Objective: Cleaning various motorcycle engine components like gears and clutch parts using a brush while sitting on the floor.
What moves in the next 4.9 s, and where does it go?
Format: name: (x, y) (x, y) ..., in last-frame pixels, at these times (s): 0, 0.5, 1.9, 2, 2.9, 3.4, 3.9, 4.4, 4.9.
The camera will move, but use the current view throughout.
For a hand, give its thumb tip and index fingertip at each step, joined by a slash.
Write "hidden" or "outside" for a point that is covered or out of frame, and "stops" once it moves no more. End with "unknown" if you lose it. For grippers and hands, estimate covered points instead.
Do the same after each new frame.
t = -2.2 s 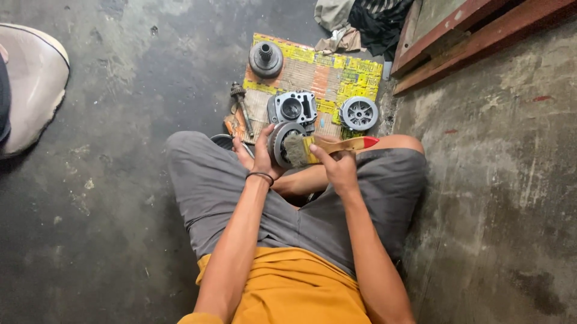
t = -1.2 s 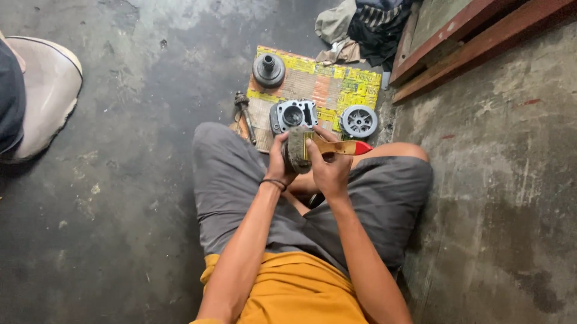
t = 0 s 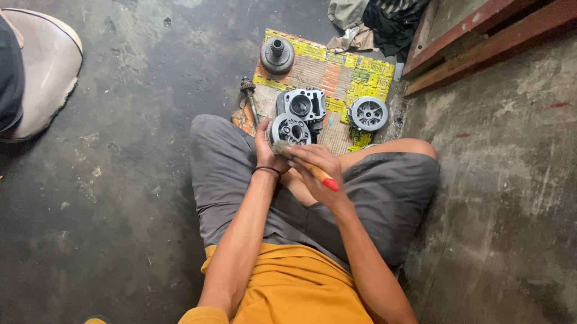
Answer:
wooden paintbrush with red tip: (305, 165) (321, 160) (309, 151) (311, 149) (314, 159) (326, 155) (325, 162) (329, 155) (335, 154)
left hand: (265, 121)/(283, 118) (264, 120)/(281, 116) (268, 117)/(288, 111) (262, 117)/(284, 109) (274, 121)/(294, 119) (271, 114)/(292, 112) (267, 111)/(289, 108) (271, 116)/(292, 115) (275, 115)/(297, 115)
right hand: (287, 162)/(286, 149) (305, 159)/(303, 149) (294, 154)/(294, 138) (298, 156)/(297, 141) (300, 159)/(296, 146) (316, 153)/(313, 141) (311, 155)/(304, 146) (311, 157)/(307, 142) (314, 159)/(311, 145)

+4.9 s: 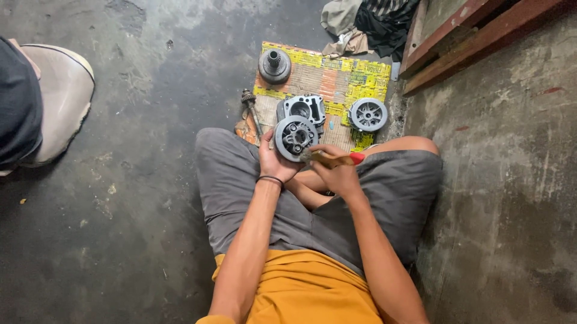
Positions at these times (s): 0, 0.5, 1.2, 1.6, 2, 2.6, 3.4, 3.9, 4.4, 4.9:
round metal clutch assembly with bolts: (296, 139) (296, 135) (297, 136) (297, 138) (297, 138) (294, 139) (298, 142) (300, 145) (304, 150) (305, 150)
wooden paintbrush with red tip: (331, 158) (335, 156) (352, 150) (357, 153) (342, 154) (346, 154) (357, 147) (362, 141) stops
left hand: (271, 125)/(292, 123) (271, 124)/(293, 120) (272, 123)/(296, 121) (272, 124)/(295, 121) (271, 126)/(292, 123) (269, 124)/(293, 123) (274, 124)/(296, 124) (278, 125)/(299, 125) (286, 128)/(302, 132) (286, 128)/(302, 132)
right hand: (311, 165)/(307, 152) (315, 164)/(310, 153) (325, 155)/(328, 142) (326, 157)/(330, 144) (314, 163)/(316, 151) (313, 167)/(315, 153) (323, 154)/(330, 142) (332, 146)/(343, 133) (336, 150)/(346, 134) (339, 150)/(348, 137)

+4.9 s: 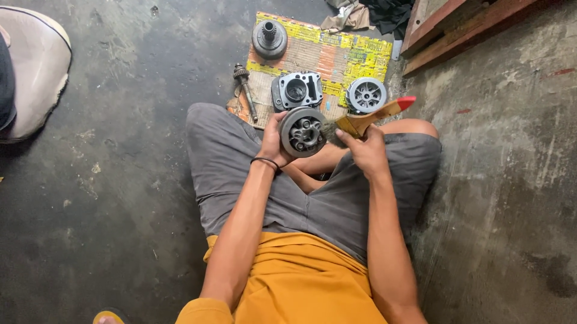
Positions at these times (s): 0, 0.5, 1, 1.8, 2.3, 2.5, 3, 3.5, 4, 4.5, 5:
wooden paintbrush with red tip: (364, 121) (360, 126) (351, 138) (333, 147) (321, 152) (332, 142) (344, 132) (321, 132) stops
left hand: (283, 109)/(301, 114) (291, 114)/(303, 119) (294, 117)/(304, 123) (291, 115)/(299, 121) (290, 117)/(305, 123) (293, 114)/(306, 121) (291, 110)/(309, 120) (280, 101)/(300, 107) (279, 106)/(296, 111) (290, 113)/(304, 116) (283, 104)/(302, 108)
right hand: (338, 133)/(348, 119) (332, 131)/(343, 123) (332, 129)/(330, 124) (311, 136)/(307, 136) (298, 144)/(297, 141) (314, 129)/(313, 128) (330, 123)/(325, 121) (302, 142)/(311, 150) (297, 145)/(314, 153) (299, 142)/(308, 138) (296, 139)/(308, 141)

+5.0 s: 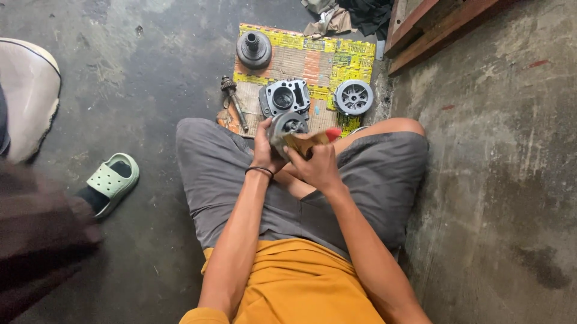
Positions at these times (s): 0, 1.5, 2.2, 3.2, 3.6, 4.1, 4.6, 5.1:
wooden paintbrush with red tip: (307, 140) (309, 152) (313, 147) (322, 130) (332, 127) (335, 135) stops
right hand: (284, 148)/(297, 149) (300, 145)/(300, 135) (301, 145)/(301, 134) (302, 142)/(311, 147) (307, 129)/(315, 143) (302, 136)/(314, 131) (311, 140)/(316, 128) (314, 137)/(325, 131)

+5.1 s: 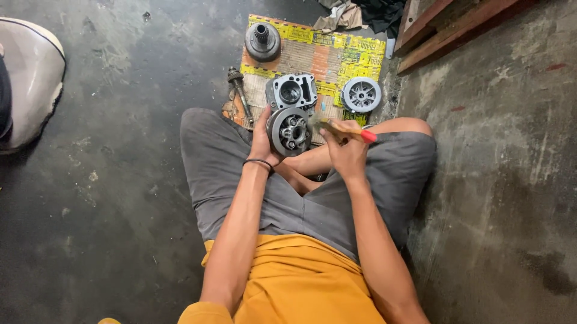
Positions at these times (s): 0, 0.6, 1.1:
right hand: (320, 132)/(331, 126) (299, 138)/(310, 135) (308, 130)/(317, 140)

